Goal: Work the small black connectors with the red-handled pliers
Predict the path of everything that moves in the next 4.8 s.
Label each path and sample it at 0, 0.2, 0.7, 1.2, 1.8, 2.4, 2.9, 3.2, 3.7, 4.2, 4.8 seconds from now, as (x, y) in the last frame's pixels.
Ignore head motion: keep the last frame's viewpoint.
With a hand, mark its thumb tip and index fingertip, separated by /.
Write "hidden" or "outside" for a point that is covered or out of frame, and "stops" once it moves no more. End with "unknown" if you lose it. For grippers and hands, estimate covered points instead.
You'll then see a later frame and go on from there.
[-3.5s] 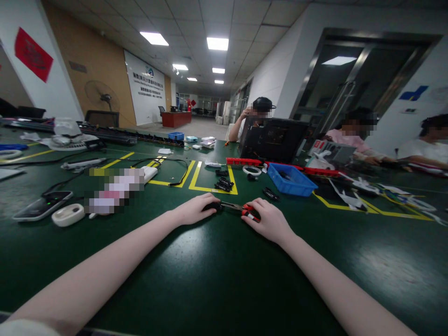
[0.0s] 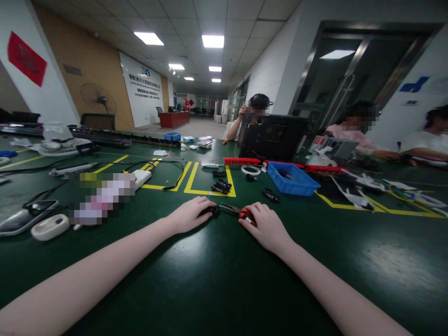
left hand: (211, 214)/(218, 208) (211, 214)/(218, 208) (211, 216)/(217, 211) (211, 216)/(218, 210) (212, 218)/(220, 209) (212, 217)/(220, 209) (212, 218)/(219, 209) (212, 219)/(220, 212) (213, 218)/(221, 212) (214, 219)/(220, 212) (215, 225)/(217, 213)
right hand: (241, 218)/(244, 211) (242, 215)/(244, 210) (237, 224)/(240, 214) (238, 225)/(241, 216) (238, 225)/(240, 216) (238, 225)/(240, 215) (238, 225)/(240, 214) (237, 226)/(240, 217) (235, 228)/(240, 218) stops

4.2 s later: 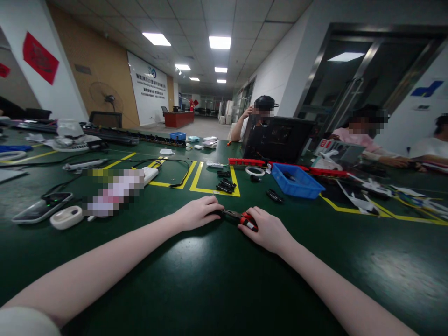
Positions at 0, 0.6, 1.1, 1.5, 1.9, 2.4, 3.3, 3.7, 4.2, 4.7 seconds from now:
small black connector: (221, 214) (219, 216) (219, 219) (214, 218) (213, 217) stops
left hand: (219, 217)/(225, 210) (220, 223)/(222, 211) (219, 225)/(219, 216) (218, 227)/(221, 212) (219, 225)/(210, 216) (219, 224)/(211, 216) (220, 221)/(210, 215) (220, 221)/(210, 215) (219, 224)/(212, 214) (219, 223)/(212, 212)

